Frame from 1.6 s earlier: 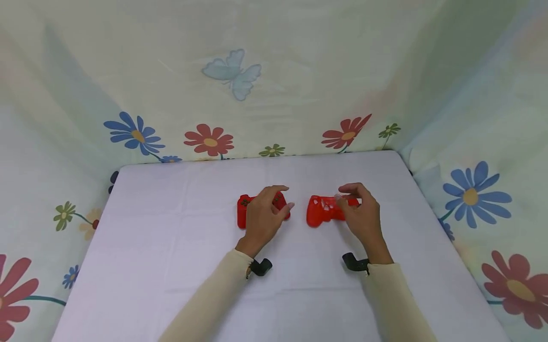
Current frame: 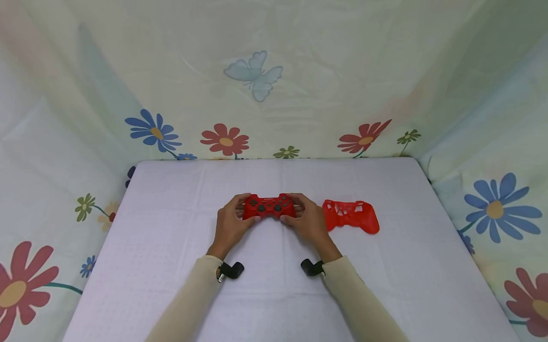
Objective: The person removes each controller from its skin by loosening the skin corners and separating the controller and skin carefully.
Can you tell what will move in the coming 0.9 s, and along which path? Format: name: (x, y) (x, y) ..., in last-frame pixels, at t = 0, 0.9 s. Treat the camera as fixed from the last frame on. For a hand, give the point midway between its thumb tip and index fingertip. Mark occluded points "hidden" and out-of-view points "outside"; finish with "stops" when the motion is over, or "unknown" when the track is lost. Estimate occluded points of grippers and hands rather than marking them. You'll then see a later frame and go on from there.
red game controller: (269, 206) (256, 209)
left hand: (268, 205) (256, 208)
right hand: (296, 205) (283, 209)

